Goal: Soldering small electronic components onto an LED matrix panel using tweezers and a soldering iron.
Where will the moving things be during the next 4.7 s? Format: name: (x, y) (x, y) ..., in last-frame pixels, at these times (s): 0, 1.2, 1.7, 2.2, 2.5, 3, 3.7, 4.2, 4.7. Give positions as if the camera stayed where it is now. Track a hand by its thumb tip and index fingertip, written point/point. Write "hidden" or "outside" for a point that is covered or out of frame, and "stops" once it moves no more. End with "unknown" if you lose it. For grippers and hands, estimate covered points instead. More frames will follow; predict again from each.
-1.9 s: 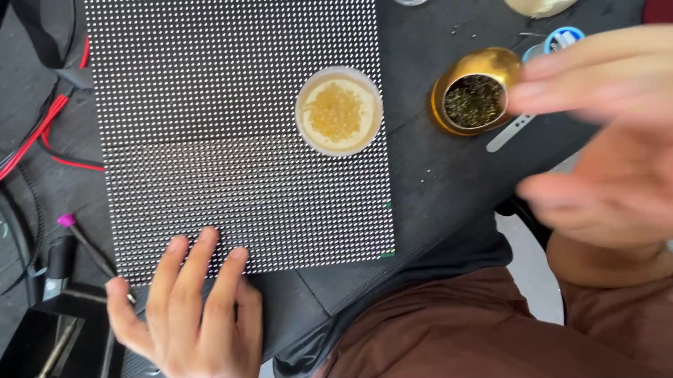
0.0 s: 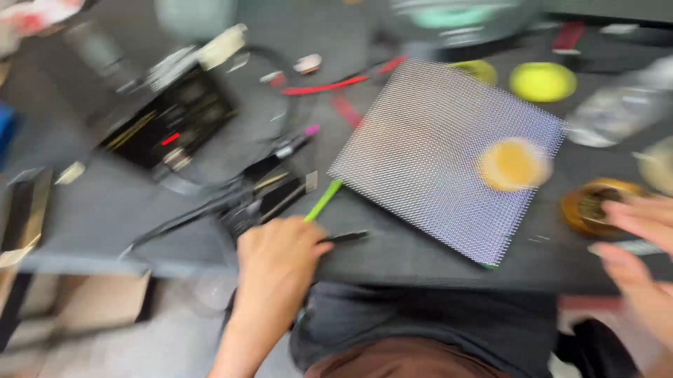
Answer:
round clear tub of yellow flux: (513, 165) (513, 165) (513, 165) (544, 227) (530, 266) outside (526, 243) (520, 242) (511, 249)
black curved tweezers: (339, 238) (340, 231) (362, 246) (340, 235) (340, 238) (383, 233) (450, 237) (454, 244) (498, 243)
left hand: (329, 248)/(318, 250) (332, 234)/(327, 224) (374, 239)/(370, 233) (349, 238)/(347, 229) (364, 237)/(347, 243) (394, 263)/(397, 237) (461, 241)/(463, 226) (469, 249)/(468, 234) (492, 242)/(502, 240)
right hand: (607, 246)/(623, 218) outside (521, 193)/(567, 134) (524, 246)/(577, 179) (506, 280)/(566, 221) outside (523, 253)/(587, 203) (511, 246)/(563, 198) (508, 248)/(550, 208)

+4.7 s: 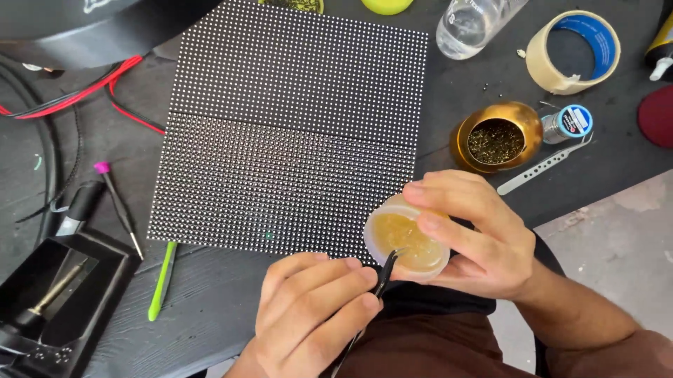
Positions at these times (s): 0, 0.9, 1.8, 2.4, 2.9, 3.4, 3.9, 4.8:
round clear tub of yellow flux: (407, 240) (406, 241) (407, 239) (386, 151) (378, 136) stops
black curved tweezers: (370, 310) (363, 303) (367, 305) (317, 331) (356, 337) (378, 322) (380, 321) (349, 297)
left hand: (361, 313)/(374, 300) (348, 312)/(368, 298) (353, 312)/(368, 304) (342, 318)/(328, 315) (383, 320)/(379, 305) (397, 302)/(392, 291) (397, 299)/(395, 289) (370, 299)/(365, 284)
right hand: (394, 272)/(424, 219) (388, 271)/(418, 225) (389, 272)/(423, 220) (374, 198)/(410, 108) (453, 261)/(452, 230) (465, 321)/(480, 320) (451, 316)/(467, 323) (392, 357)/(435, 331)

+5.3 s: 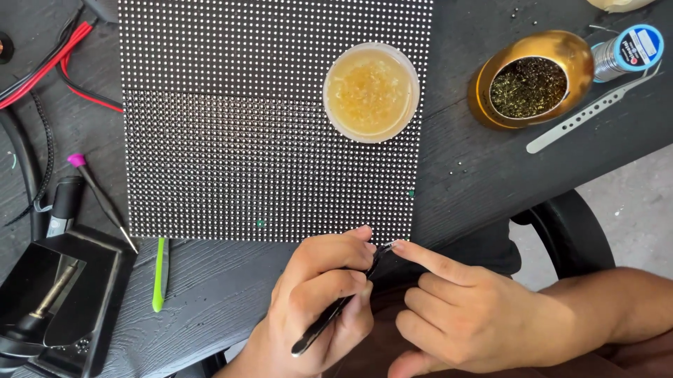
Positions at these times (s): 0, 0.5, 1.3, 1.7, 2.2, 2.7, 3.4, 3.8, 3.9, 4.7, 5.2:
black curved tweezers: (341, 301) (348, 300) (363, 317) (366, 322) (378, 317) (379, 322) (367, 324) (365, 328) (366, 327) (372, 322) (374, 316)
left hand: (361, 295)/(355, 283) (366, 294)/(361, 283) (390, 305)/(385, 288) (395, 306)/(387, 292) (397, 304)/(398, 284) (395, 300)/(398, 286) (393, 305)/(385, 294) (393, 305)/(385, 295) (393, 305)/(385, 294) (395, 302)/(390, 293) (390, 303)/(392, 287)
right hand: (386, 377)/(428, 325) outside/(432, 330) (442, 367)/(460, 328) (427, 369)/(453, 325) (428, 366)/(450, 331) (438, 329)/(467, 341) (419, 375)/(447, 334) (449, 375)/(483, 339) (453, 376)/(487, 341) (441, 374)/(467, 338) (442, 373)/(469, 340)

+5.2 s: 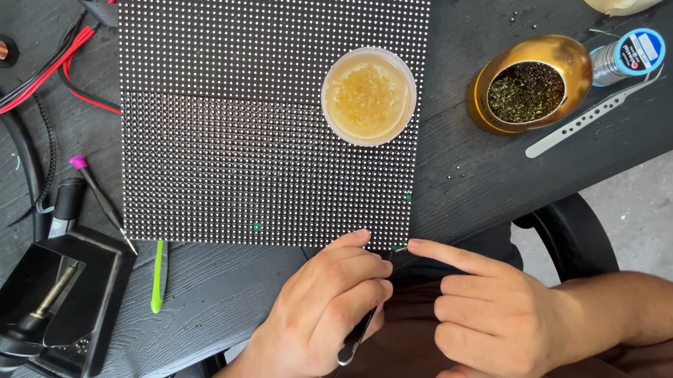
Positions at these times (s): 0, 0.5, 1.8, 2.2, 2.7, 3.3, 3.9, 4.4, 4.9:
round clear tub of yellow flux: (369, 96) (369, 96) (369, 96) (373, 94) (379, 113) (381, 117) (375, 116) (379, 107) (379, 107)
black curved tweezers: (368, 316) (367, 317) (327, 323) (330, 245) (358, 204) (358, 206) (336, 306) (374, 298) (375, 295)
left hand: (384, 303)/(387, 287) (386, 304)/(385, 286) (352, 309)/(342, 298) (360, 219)/(349, 206) (375, 185)/(379, 174) (377, 188)/(381, 177) (364, 283)/(357, 294) (401, 286)/(394, 281) (402, 287)/(393, 277)
right hand: (435, 375)/(464, 342) (442, 373)/(471, 341) (429, 285)/(430, 212) (367, 157)/(423, 14) (376, 160)/(426, 44) (379, 165)/(447, 63) (372, 175)/(414, 54) outside/(494, 341) outside/(464, 328)

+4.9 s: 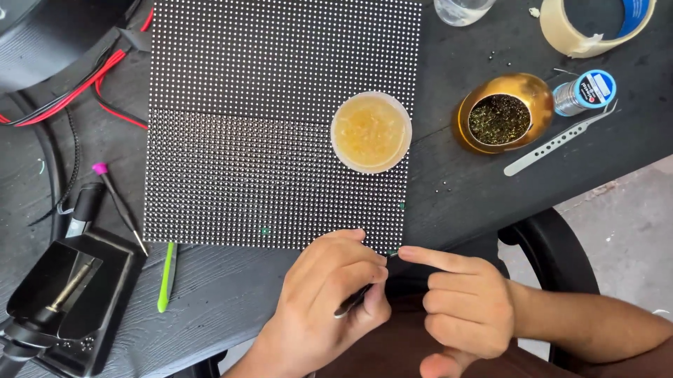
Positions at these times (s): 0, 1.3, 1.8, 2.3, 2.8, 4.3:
round clear tub of yellow flux: (370, 132) (370, 132) (370, 132) (382, 143) (367, 146) (336, 128)
black curved tweezers: (363, 292) (347, 287) (303, 323) (359, 144) (343, 149) (305, 133)
left hand: (385, 285)/(379, 277) (359, 279)/(355, 278) (337, 291)/(336, 272) (414, 204)/(376, 101) (414, 200)/(366, 101) (392, 182)/(325, 94)
right hand: (434, 377)/(441, 327) outside/(464, 344) outside/(516, 285) outside/(530, 281) outside/(513, 317) outside/(491, 313)

